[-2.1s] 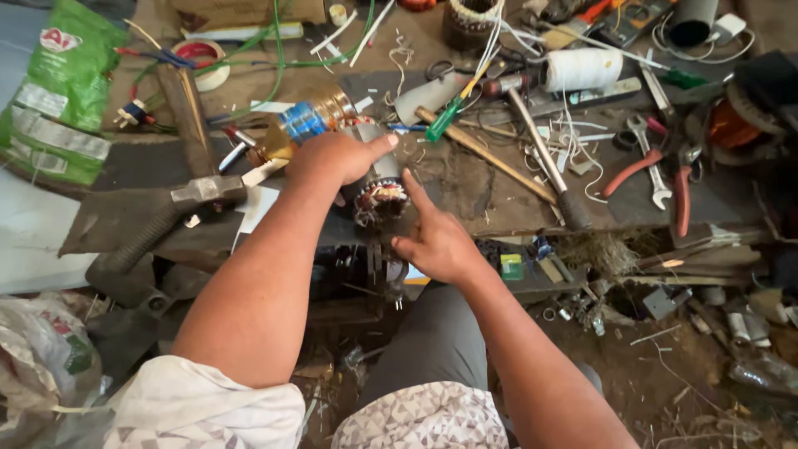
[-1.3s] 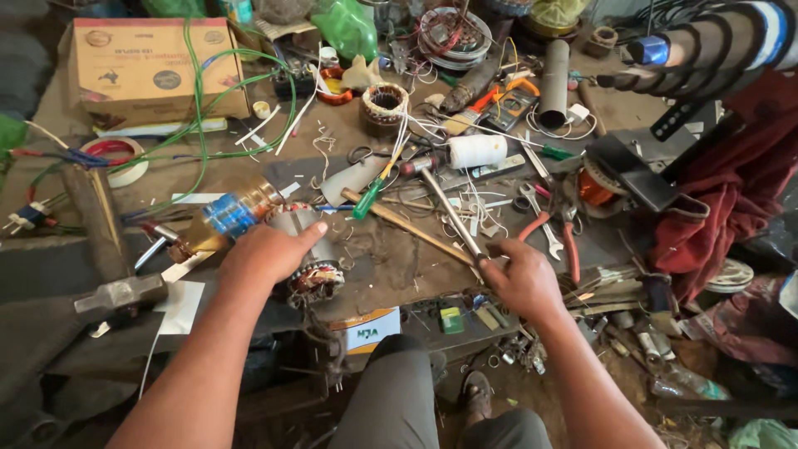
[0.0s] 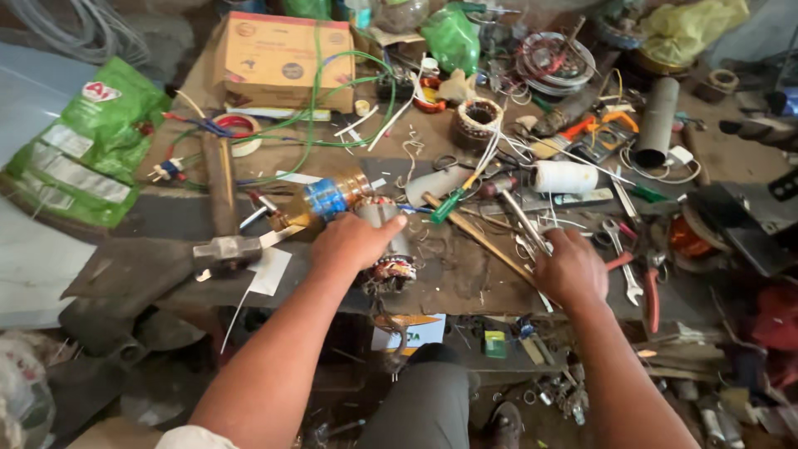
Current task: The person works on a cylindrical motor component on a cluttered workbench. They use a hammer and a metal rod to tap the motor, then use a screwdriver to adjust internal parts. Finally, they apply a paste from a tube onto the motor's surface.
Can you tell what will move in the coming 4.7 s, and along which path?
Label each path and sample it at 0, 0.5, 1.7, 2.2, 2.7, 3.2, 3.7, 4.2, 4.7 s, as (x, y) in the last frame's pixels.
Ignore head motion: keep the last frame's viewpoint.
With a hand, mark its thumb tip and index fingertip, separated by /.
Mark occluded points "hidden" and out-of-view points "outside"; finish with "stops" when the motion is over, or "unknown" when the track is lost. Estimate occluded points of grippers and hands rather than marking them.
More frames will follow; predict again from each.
cylindrical motor stator with copper windings: (385, 242) (381, 238) (380, 241) (382, 236) (392, 238) (389, 242) (404, 235) stops
red-tipped mallet with steel handle: (529, 233) (520, 223) (456, 302) (459, 303) (487, 316) (472, 319) (486, 292) (502, 296) (475, 306)
left hand: (399, 221)/(349, 229) (397, 217)/(344, 228) (397, 214)/(351, 233) (396, 209)/(352, 235) (409, 209)/(358, 220) (415, 214)/(383, 197) (429, 217)/(399, 201) (432, 217)/(394, 204) (437, 221)/(407, 201)
right hand: (536, 255)/(542, 237) (539, 246)/(537, 229) (463, 346)/(464, 304) (466, 345)/(467, 305) (462, 362)/(482, 324) (458, 357)/(474, 318) (495, 330)/(497, 286) (490, 338)/(493, 298) (487, 346)/(488, 303)

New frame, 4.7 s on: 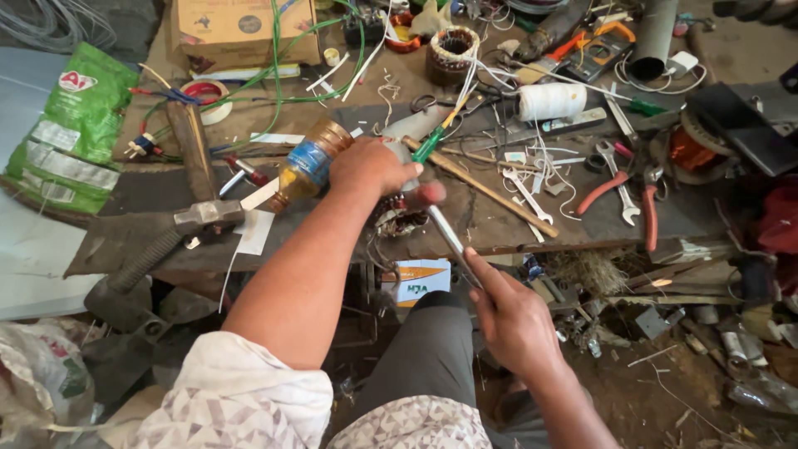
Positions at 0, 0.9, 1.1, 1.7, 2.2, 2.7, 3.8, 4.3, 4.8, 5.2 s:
red-tipped mallet with steel handle: (454, 249) (559, 205) (569, 226) stops
heavy hammer with wooden handle: (197, 171) (197, 171) (197, 171) (197, 171) (197, 171) (197, 171) (197, 171) (197, 171) (200, 183) (193, 148)
left hand: (422, 168)/(391, 151) (373, 217)/(370, 186) (365, 221)/(371, 183) (376, 220)/(380, 186) (400, 219)/(400, 188) (420, 237)/(416, 197) (402, 242)/(384, 179) (378, 194)/(368, 183) (229, 238)/(194, 198) (199, 201)/(196, 193)
right hand: (478, 290)/(475, 246) (573, 234)/(574, 213) (530, 289)/(539, 270) (534, 360)/(533, 362) (529, 361)/(529, 362) (531, 361)/(530, 362) (545, 307)/(551, 298) (537, 298)/(539, 286) (524, 329)/(526, 322) (519, 334)/(522, 327)

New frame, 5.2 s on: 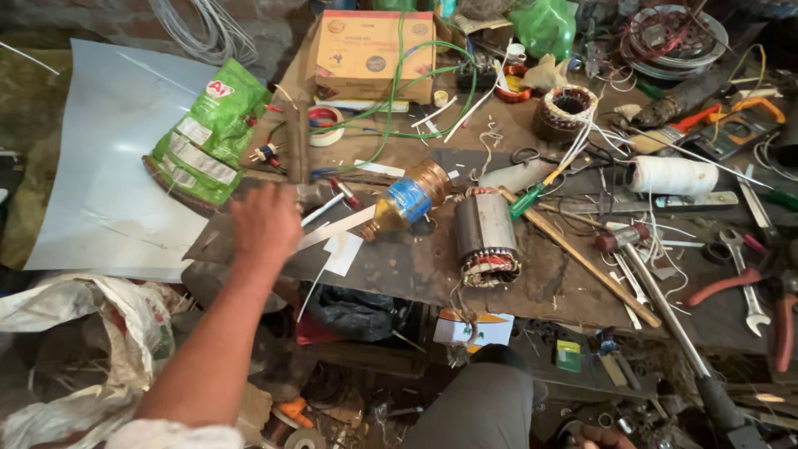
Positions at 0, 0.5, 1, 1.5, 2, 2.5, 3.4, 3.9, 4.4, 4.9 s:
cylindrical motor stator with copper windings: (486, 237) (486, 237) (486, 237) (486, 237) (486, 237) (481, 236) (502, 234) (501, 232) (504, 229) (498, 228)
heavy hammer with wooden handle: (299, 160) (283, 168) stops
plastic bottle of amber liquid with blue label: (409, 200) (410, 173) (413, 136) stops
long flat steel blade: (349, 222) (349, 222) (349, 222) (395, 194) (531, 272) (522, 298) (507, 297) (492, 287) (503, 289) (494, 299)
left hand: (295, 209)/(294, 201) (400, 177)/(383, 160) (427, 114)/(403, 78) (392, 193)/(388, 183) (515, 216)/(517, 220) (488, 192)/(489, 175) (519, 210)/(518, 204) (520, 211)/(521, 199) (515, 208)/(517, 191) (508, 203)/(513, 191)
right hand: (578, 417)/(580, 409) (583, 435)/(581, 426) (598, 445)/(596, 437) (569, 446)/(568, 431) (519, 330)/(538, 284) (520, 363)/(536, 315) (535, 337)/(539, 298) (514, 295)/(524, 266) (529, 293)/(536, 267) (528, 293)/(534, 266)

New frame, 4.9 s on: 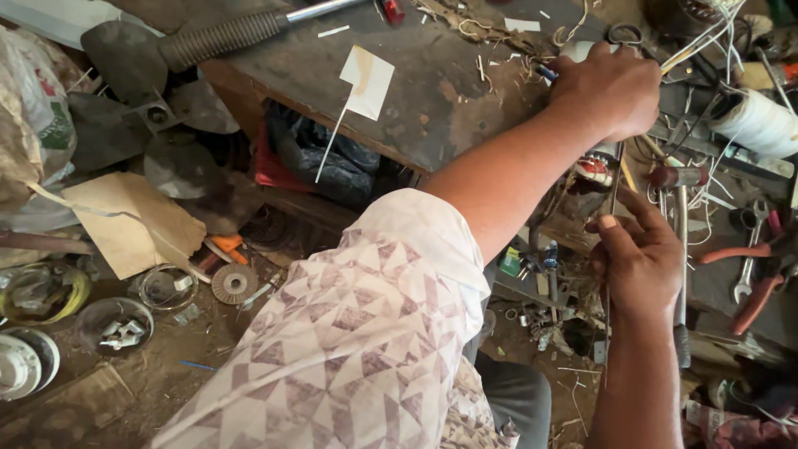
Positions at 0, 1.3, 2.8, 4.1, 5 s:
cylindrical motor stator with copper windings: (592, 130) (592, 131) (559, 134) (555, 122) (574, 116)
long flat steel blade: (611, 224) (611, 223) (586, 236) (592, 237) (596, 220)
left hand: (635, 102)/(640, 88) (628, 111)/(635, 90) (603, 92)/(615, 75) (595, 92)/(584, 54) (616, 108)/(618, 63)
right hand: (605, 220)/(617, 191) (603, 221)/(617, 189) (573, 244)/(612, 195) (583, 256)/(611, 204) (575, 241)/(600, 204)

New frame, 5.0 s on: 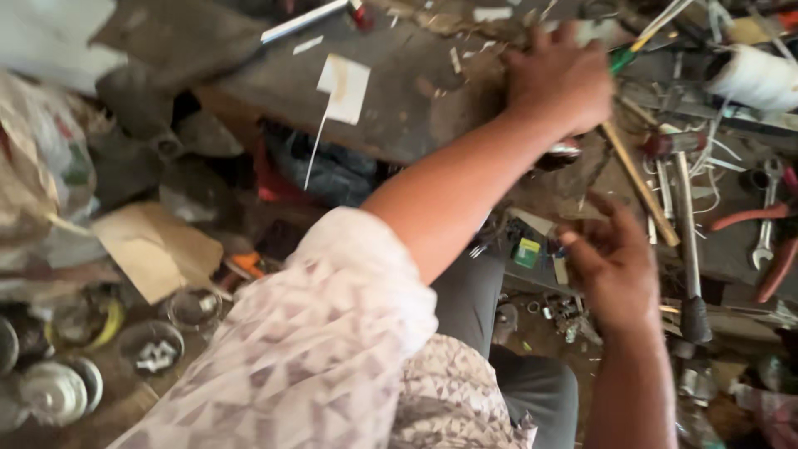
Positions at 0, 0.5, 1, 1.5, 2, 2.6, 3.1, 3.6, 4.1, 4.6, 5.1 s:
cylindrical motor stator with copper windings: (555, 106) (555, 108) (558, 107) (555, 106) (556, 106) (561, 100) (511, 104) (520, 101) (529, 99) (538, 92) (539, 91)
long flat steel blade: (581, 212) (587, 213) (588, 214) (586, 214) (581, 208) (588, 214) (577, 220) (543, 210) (548, 214) (543, 214) (545, 220)
left hand: (594, 94)/(592, 48) (597, 82)/(595, 60) (594, 90)/(597, 54) (592, 94)/(596, 46) (598, 85)/(594, 37) (600, 84)/(596, 47) (572, 55)/(556, 31) unknown
right hand: (563, 235)/(586, 194) (574, 233)/(588, 194) (574, 232)/(592, 193) (571, 234)/(591, 193) (565, 227)/(583, 191) (580, 224)/(594, 187) (573, 239)/(587, 203) (530, 233)/(545, 192) (539, 233)/(553, 192) (537, 233)/(550, 194) (535, 252)/(546, 211)

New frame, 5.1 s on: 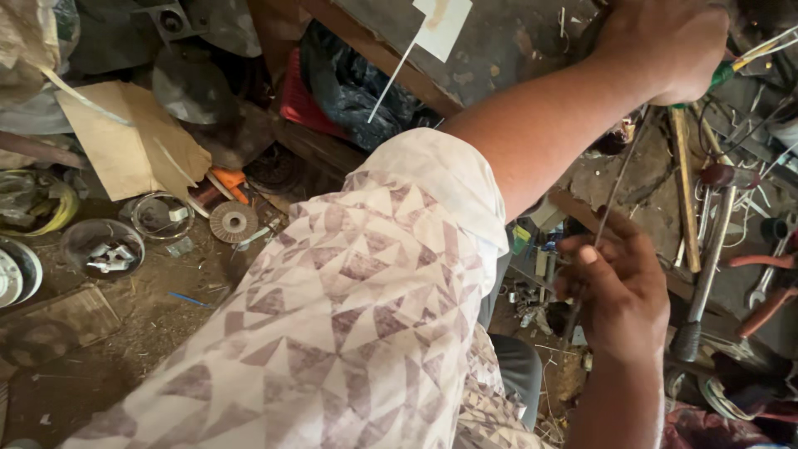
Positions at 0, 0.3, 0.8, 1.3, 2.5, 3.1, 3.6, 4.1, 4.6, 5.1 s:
cylindrical motor stator with copper windings: (623, 90) (620, 90) (623, 91) (625, 89) (631, 86) (633, 88) (629, 95) (603, 98) (634, 88) (612, 98)
long flat steel blade: (605, 222) (601, 222) (593, 218) (594, 219) (592, 220) (593, 221) (594, 222) (695, 199) (723, 201) (700, 215)
left hand: (679, 65)/(684, 60) (671, 69)/(680, 56) (684, 64)/(687, 55) (677, 74)/(675, 58) (689, 69)/(684, 57) (690, 68)/(682, 62) (678, 78)/(680, 72) (737, 54)/outside (718, 40)/outside (704, 32)/outside
right hand: (588, 252)/(604, 214) (586, 248)/(602, 210) (581, 246)/(595, 212) (582, 245)/(595, 207) (587, 244)/(593, 204) (589, 243)/(594, 203) (588, 247)/(593, 206) (685, 245)/(718, 213) (659, 272)/(695, 256) (575, 352)/(581, 331)

